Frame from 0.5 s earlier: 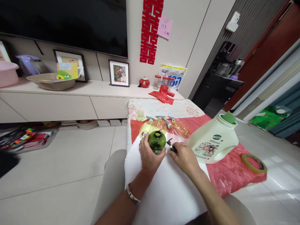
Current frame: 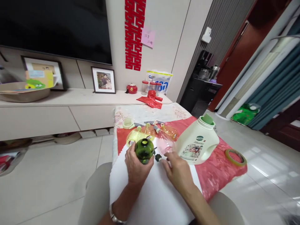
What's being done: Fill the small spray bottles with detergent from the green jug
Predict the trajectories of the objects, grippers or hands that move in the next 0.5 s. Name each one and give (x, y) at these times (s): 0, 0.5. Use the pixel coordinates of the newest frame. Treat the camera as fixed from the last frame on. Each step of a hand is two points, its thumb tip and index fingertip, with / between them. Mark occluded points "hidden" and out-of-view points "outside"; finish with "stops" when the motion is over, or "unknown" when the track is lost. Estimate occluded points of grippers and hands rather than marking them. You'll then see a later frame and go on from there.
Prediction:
dark green round bottle: (144, 150) (154, 170)
left hand: (150, 153)/(135, 141) (157, 177)/(146, 157)
right hand: (166, 159)/(166, 159) (210, 147)/(210, 142)

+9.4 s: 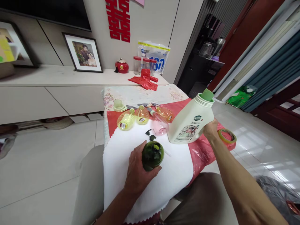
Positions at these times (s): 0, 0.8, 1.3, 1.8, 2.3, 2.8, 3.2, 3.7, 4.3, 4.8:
dark green round bottle: (153, 156) (151, 156) (151, 156) (151, 156) (146, 154) (144, 154) (143, 147) (141, 145) (141, 149) (155, 155)
black pump head with tube: (151, 136) (151, 136) (151, 136) (151, 136) (151, 136) (151, 136) (151, 136) (151, 136) (174, 128) (182, 125)
red plastic sheet: (202, 144) (202, 144) (202, 144) (203, 144) (206, 145) (210, 146) stops
left hand: (155, 164)/(145, 142) (156, 164)/(144, 142) (156, 164)/(144, 142) (156, 164)/(144, 142) (152, 162)/(140, 140) (150, 161)/(139, 139) (147, 156)/(137, 134) (146, 154)/(135, 132) (144, 161)/(134, 137) (156, 168)/(150, 140)

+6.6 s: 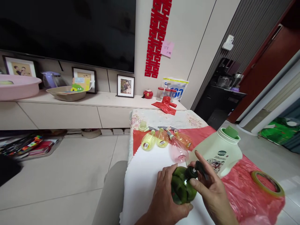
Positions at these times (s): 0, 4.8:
red plastic sheet: (244, 191) (240, 177)
left hand: (184, 207)/(179, 168) (225, 199)/(226, 211)
right hand: (193, 177)/(197, 153) (249, 209)/(224, 191)

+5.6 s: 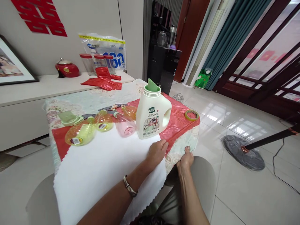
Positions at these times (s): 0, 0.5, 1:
right hand: (187, 145)/(186, 144) (199, 148)/(196, 146) unknown

